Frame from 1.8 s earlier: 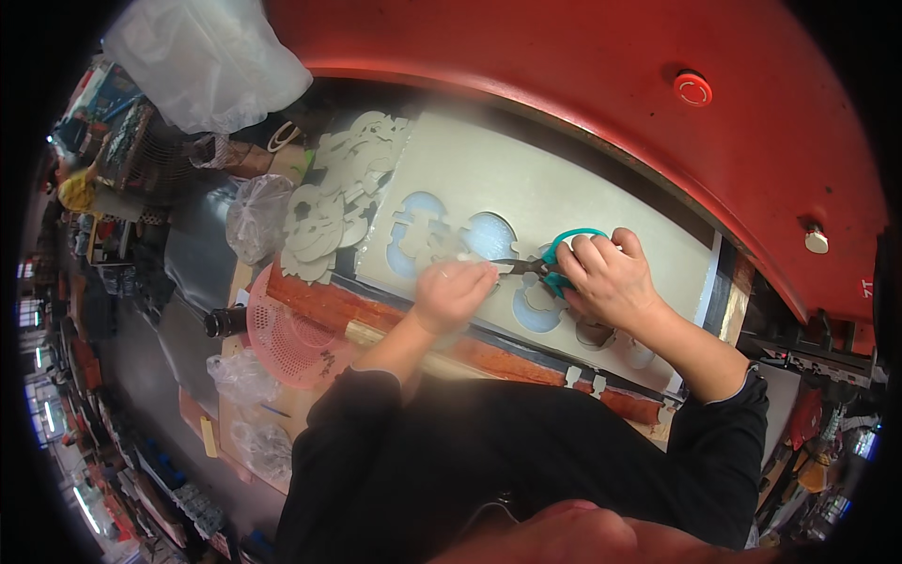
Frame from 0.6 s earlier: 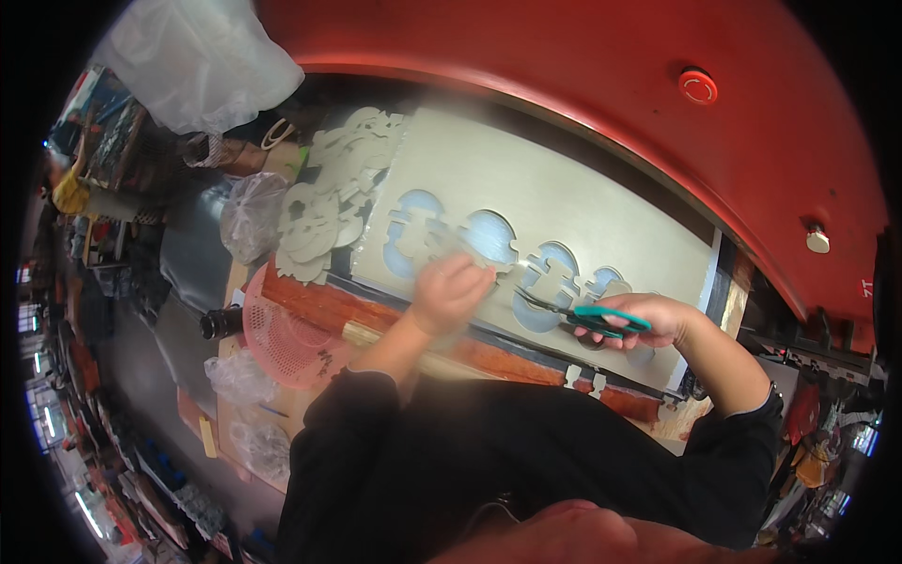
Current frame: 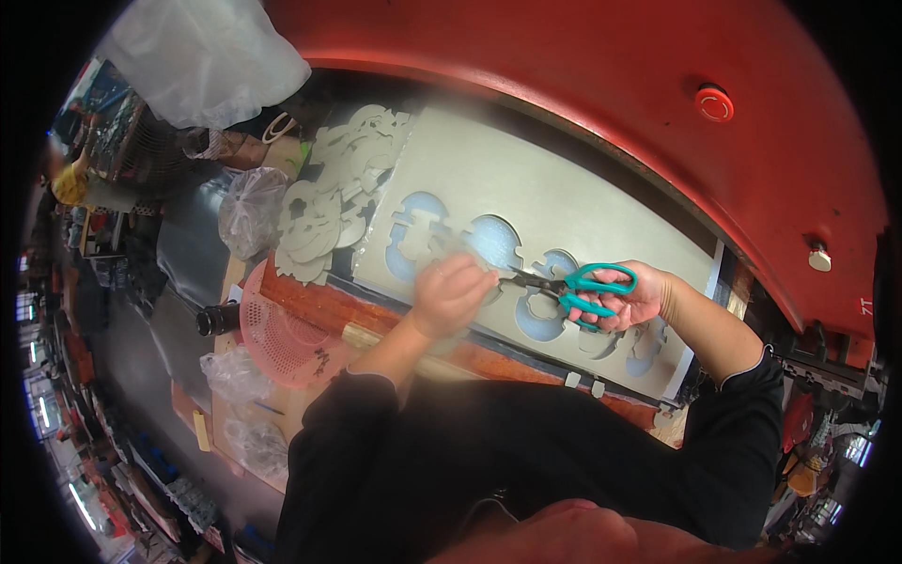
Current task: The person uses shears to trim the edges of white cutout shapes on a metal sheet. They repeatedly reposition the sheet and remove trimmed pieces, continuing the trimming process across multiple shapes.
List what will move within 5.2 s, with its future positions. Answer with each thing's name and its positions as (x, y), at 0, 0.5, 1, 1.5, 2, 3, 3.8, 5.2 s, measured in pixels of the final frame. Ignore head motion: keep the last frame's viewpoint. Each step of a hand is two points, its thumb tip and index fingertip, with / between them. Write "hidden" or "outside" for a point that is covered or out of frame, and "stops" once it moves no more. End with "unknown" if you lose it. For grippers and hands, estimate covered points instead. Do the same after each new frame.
teal-handled shears: (567, 289) (565, 284) (586, 274) (568, 272) (560, 271) (567, 253) (603, 242) (585, 243)
off-white curved cutout piece: (462, 254) (460, 254) (439, 335) stops
off-white curved cutout piece: hidden hidden (500, 248) (499, 245) (505, 235) (498, 228) (503, 228) (511, 243)
left hand: (479, 282)/(496, 275) (482, 282)/(496, 275) (503, 248)/(498, 240) (508, 247)/(508, 238) (516, 233)/(512, 227) (510, 231)/(505, 222) (510, 232)/(507, 222) (509, 241)/(520, 226)
right hand: (594, 267)/(575, 315) (595, 271)/(576, 314) (613, 305)/(605, 278) (592, 304)/(591, 271) (595, 309)/(596, 269) (599, 282)/(589, 248) (631, 267)/(637, 243) (606, 275)/(608, 236)

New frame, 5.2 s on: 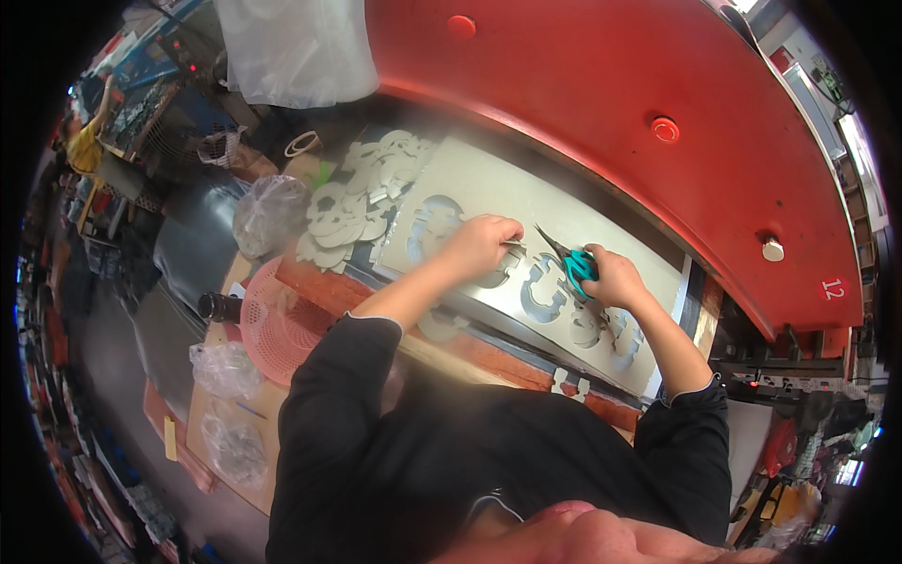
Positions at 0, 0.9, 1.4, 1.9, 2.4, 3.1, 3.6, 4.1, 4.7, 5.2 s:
teal-handled shears: (569, 258) (522, 241) (520, 236) (546, 227) (563, 269) (548, 253) stops
off-white curved cutout piece: (510, 247) (502, 246) (497, 244) (500, 239) (497, 236) stops
left hand: (509, 246)/(518, 233) (506, 253)/(498, 251) (506, 245)/(495, 245) (507, 241)/(503, 236) stops
right hand: (588, 284)/(588, 253) (501, 271)/(527, 239) (503, 261)/(531, 238) (526, 255)/(548, 223) (574, 294)/(571, 262) (568, 272)/(558, 242) stops

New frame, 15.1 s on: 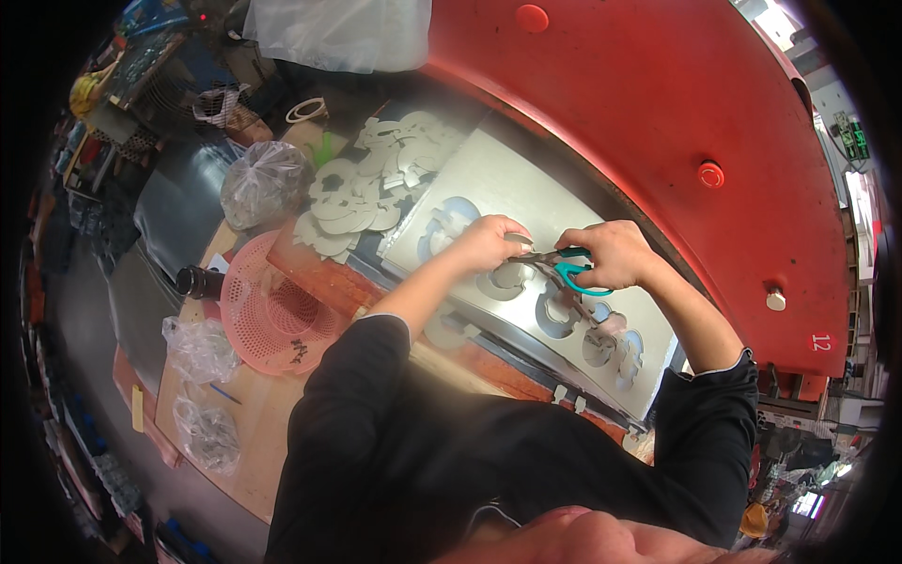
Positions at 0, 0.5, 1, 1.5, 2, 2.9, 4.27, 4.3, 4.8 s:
teal-handled shears: (557, 261) (554, 261) (556, 262) (555, 261) (554, 261) (558, 271) (552, 228) (550, 228) (557, 225)
off-white curved cutout piece: (517, 238) (517, 238) (518, 239) (516, 239) (516, 239) (512, 238) (450, 219) (416, 196) hidden
left hand: (526, 251)/(527, 245) (526, 248)/(526, 241) (527, 248)/(527, 242) (524, 248)/(524, 241) (525, 247)/(523, 241) (522, 247)/(522, 240) (453, 192)/(455, 196) (430, 175)/(433, 178) (467, 257)/(464, 261)
right hand: (580, 280)/(568, 250) (580, 280)/(569, 250) (580, 281)/(569, 250) (579, 281)/(569, 252) (577, 284)/(567, 251) (584, 298)/(574, 260) (542, 245)/(568, 220) (542, 244)/(568, 219) (552, 238)/(571, 216)

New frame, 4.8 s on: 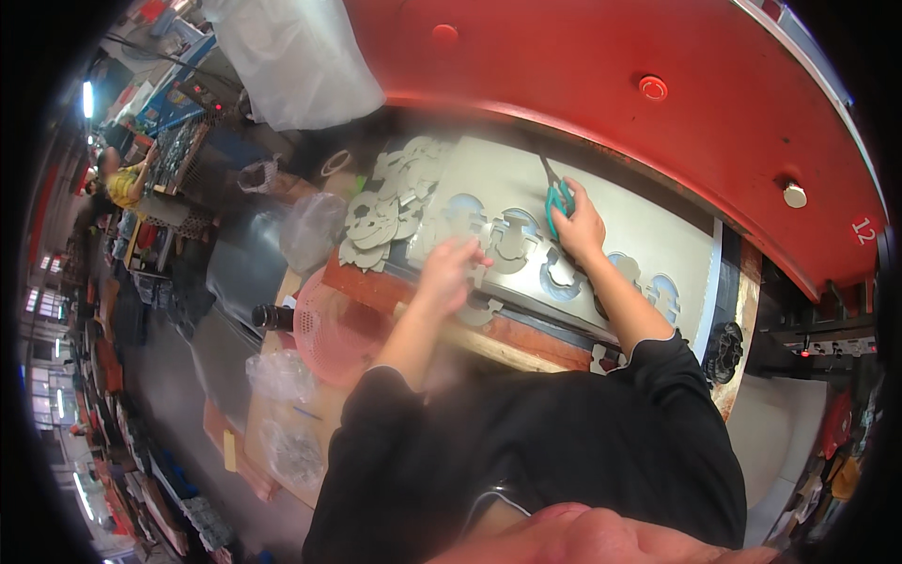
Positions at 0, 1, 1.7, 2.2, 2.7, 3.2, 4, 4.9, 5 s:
teal-handled shears: (557, 195) (571, 266) (594, 266) (521, 288) (520, 247) (560, 205) (583, 189) (558, 197) (541, 203)
large off-white die-cut sheet: (569, 235) (569, 235) (569, 235) (571, 229) (580, 219) (601, 211) (597, 227) stops
off-white curved cutout piece: (476, 312) (477, 312) (399, 273) (379, 210) hidden hidden hidden hidden hidden
off-white curved cutout piece: (512, 244) (512, 244) (512, 244) (512, 244) (514, 235) (517, 227) (494, 254) (496, 238) (497, 237)
left hand: (472, 239)/(473, 244) (472, 310)/(470, 300) (400, 263)/(380, 248) (389, 211)/(355, 202) (477, 281)/(464, 273) (524, 233)/(516, 235) (487, 259)/(494, 263) (511, 250)/(508, 243) (514, 250)/(509, 245)
right hand: (554, 208)/(568, 183) (557, 280)/(559, 260) (576, 283)/(584, 259) (534, 297)/(524, 273) (524, 257)/(519, 234) (543, 222)/(543, 201) (566, 197)/(567, 189) (539, 207)/(553, 192) (523, 220)/(545, 195)

